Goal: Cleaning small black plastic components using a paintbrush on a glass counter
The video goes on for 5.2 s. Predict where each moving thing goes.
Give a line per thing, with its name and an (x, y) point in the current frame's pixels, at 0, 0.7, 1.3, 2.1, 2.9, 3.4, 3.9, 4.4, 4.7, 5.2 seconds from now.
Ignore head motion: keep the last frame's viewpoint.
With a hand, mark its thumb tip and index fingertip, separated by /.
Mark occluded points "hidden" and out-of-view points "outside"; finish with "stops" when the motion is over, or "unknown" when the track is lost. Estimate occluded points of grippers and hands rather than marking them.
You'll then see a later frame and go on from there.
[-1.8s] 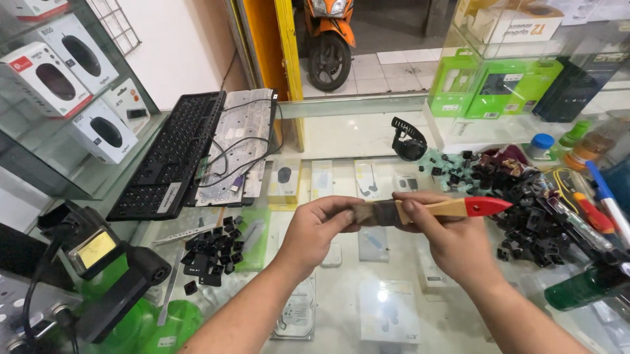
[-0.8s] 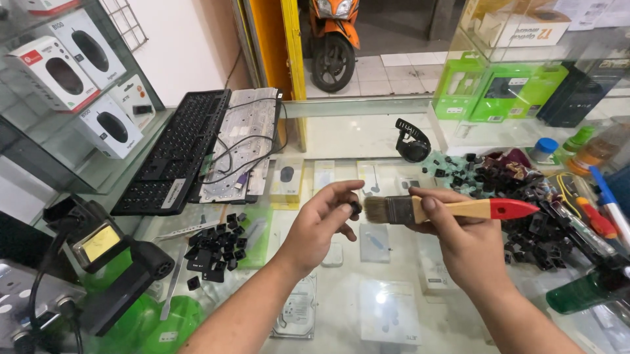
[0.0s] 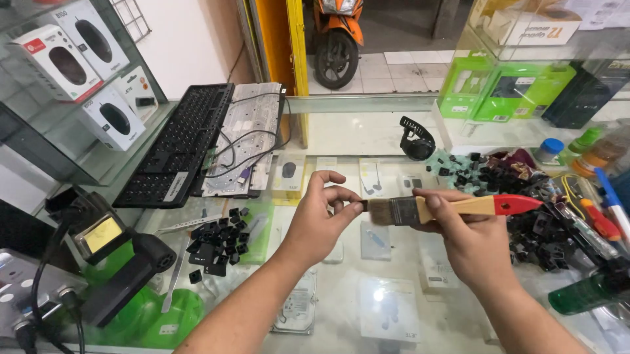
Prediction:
wooden paintbrush with red tip: (453, 207) (458, 204) (448, 206) (451, 204) (461, 198) (455, 198) (445, 204) (463, 196) (448, 205) (458, 196)
left hand: (357, 205)/(344, 186) (352, 203)/(346, 180) (367, 216)/(366, 189) (369, 214)/(360, 196) (368, 209)/(372, 198) (363, 204)/(350, 183) (363, 207)/(355, 195) (371, 212)/(372, 197) (373, 217)/(369, 209) (368, 212)/(366, 205)
right hand: (432, 196)/(417, 196) (432, 195)/(426, 191) (423, 196)/(415, 193) (434, 196)/(423, 192) (440, 187)/(430, 184) (437, 190)/(427, 183) (428, 193)/(418, 188) (443, 183)/(431, 178) (428, 196)/(418, 193) (443, 184)/(433, 185)

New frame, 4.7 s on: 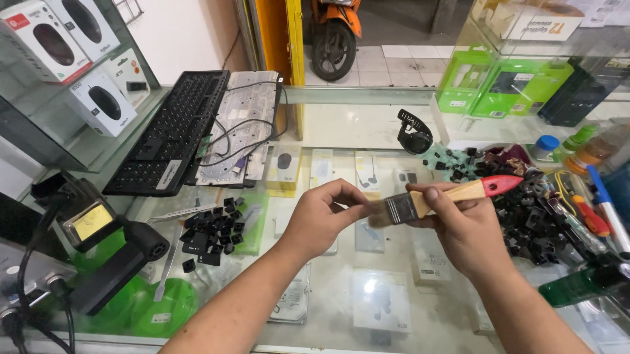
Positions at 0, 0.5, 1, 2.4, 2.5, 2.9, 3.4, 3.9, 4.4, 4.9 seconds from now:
wooden paintbrush with red tip: (446, 199) (456, 190) (465, 187) (456, 197) (456, 195) (480, 175) outside outside outside outside
left hand: (370, 210)/(366, 201) (366, 204)/(364, 197) (373, 212)/(375, 200) (373, 211)/(371, 206) (378, 218)/(375, 213) (267, 175)/(268, 165) (289, 148)/(290, 138) (479, 190)/(491, 187) (501, 193)/(504, 188) (479, 182)/(478, 174)
right hand: (426, 190)/(416, 187) (442, 178)/(431, 179) (451, 173)/(438, 173) (433, 195)/(418, 190) (430, 189)/(417, 190) (456, 165)/(450, 165) outside outside outside outside

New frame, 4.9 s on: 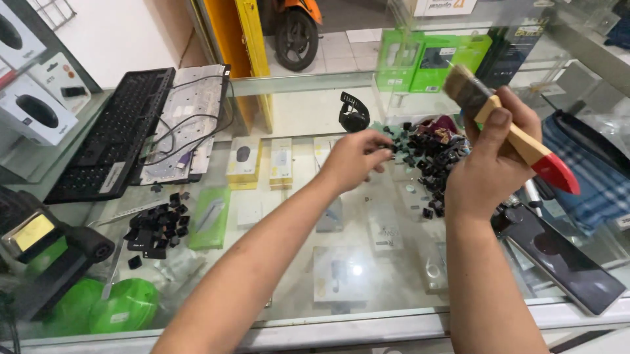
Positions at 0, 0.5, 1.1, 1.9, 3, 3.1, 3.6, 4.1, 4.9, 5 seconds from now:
wooden paintbrush with red tip: (510, 130) (365, 169) (367, 171) (366, 173) (368, 170) (353, 177) (342, 181) (350, 174) stops
small black keycap: (392, 149) (291, 174) (291, 182) (294, 185) (292, 184) (290, 184) (283, 188) (282, 190) (281, 194) (289, 189)
left hand: (390, 153)/(392, 146) (287, 180)/(293, 161) (285, 187)/(292, 173) (285, 189)/(293, 174) (286, 187)/(292, 179) (286, 188)/(291, 180) (286, 196)/(291, 178) (284, 193)/(299, 180) (275, 197)/(292, 179) (286, 194)/(289, 169)
right hand: (506, 113)/(503, 97) (354, 157)/(344, 154) (344, 160)/(338, 156) (340, 164)/(336, 158) (346, 161)/(341, 161) (325, 172)/(326, 170) (317, 177)/(318, 174) (327, 169)/(325, 165) stops

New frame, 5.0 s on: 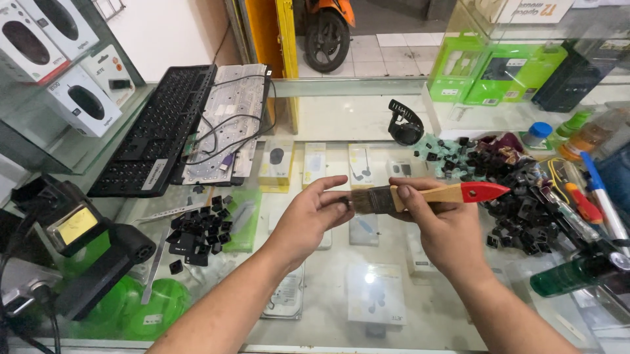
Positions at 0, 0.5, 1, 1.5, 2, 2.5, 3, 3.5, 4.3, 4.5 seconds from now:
wooden paintbrush with red tip: (429, 197) (426, 201) (428, 202) (421, 198) (405, 175) (405, 183) (407, 182) (408, 182) (408, 186) (412, 190)
small black keycap: (345, 203) hidden hidden hidden hidden hidden hidden hidden (330, 185) (327, 182)
left hand: (343, 208)/(346, 181) (349, 200)/(349, 184) (355, 205)/(351, 181) (349, 202)/(346, 177) (337, 192)/(334, 175) (339, 200)/(337, 186) (342, 206)/(341, 194) (341, 203)/(341, 194) (331, 189)/(337, 183) (324, 185)/(327, 177)
right hand: (402, 191)/(394, 185) (399, 193)/(391, 187) (398, 194)/(391, 187) (401, 191)/(394, 182) (389, 172)/(379, 166) (391, 178)/(381, 178) (390, 180)/(379, 175) (386, 180)/(378, 174) (390, 187)/(384, 180) (383, 190)/(381, 182)

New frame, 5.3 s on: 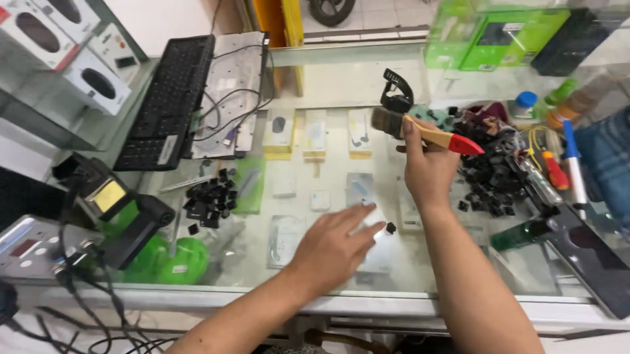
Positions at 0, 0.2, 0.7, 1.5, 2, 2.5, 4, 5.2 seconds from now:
wooden paintbrush with red tip: (425, 132) (435, 131) (451, 126) (622, 143) (620, 142) (526, 125) (408, 161) (419, 151)
small black keycap: hidden hidden hidden hidden hidden (401, 144) (339, 161) (343, 160)
left hand: (367, 238)/(380, 217) (400, 245)/(422, 236) (237, 184)/(242, 173) (466, 163)/(471, 157) (450, 155)/(463, 157) (397, 148)/(400, 131) (335, 152)/(340, 154) (339, 166)/(334, 149)
right hand: (409, 126)/(406, 122) (420, 124)/(416, 118) (440, 115)/(438, 114) outside outside (534, 115)/(516, 116) (384, 158)/(380, 145) (404, 140)/(396, 138)

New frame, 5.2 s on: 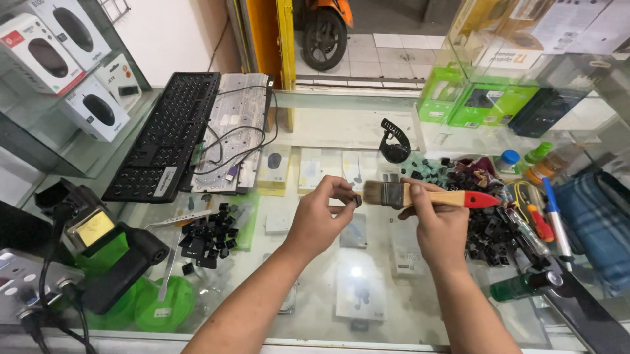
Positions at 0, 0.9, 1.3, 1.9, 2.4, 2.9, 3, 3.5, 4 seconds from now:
wooden paintbrush with red tip: (429, 197) (419, 198) (413, 202) (417, 197) (419, 197) (422, 195) (417, 194) (436, 194) (431, 198)
small black keycap: (356, 201) (351, 191) (353, 195) (346, 186) (360, 195) (355, 190) (355, 190) (356, 192) (359, 198)
left hand: (351, 207)/(348, 190) (344, 194)/(345, 185) (347, 195)/(349, 190) (341, 194)/(343, 178) (360, 203)/(363, 199) (353, 195)/(353, 196) (359, 205)/(360, 207) (349, 197)/(352, 180) (352, 203)/(346, 174)
right hand: (416, 186)/(407, 183) (402, 188)/(397, 182) (397, 192)/(388, 185) (405, 186)/(396, 182) (406, 187)/(397, 187) (411, 183)/(402, 184) (411, 184)/(401, 185) (427, 181)/(416, 178) (414, 189)/(408, 186)

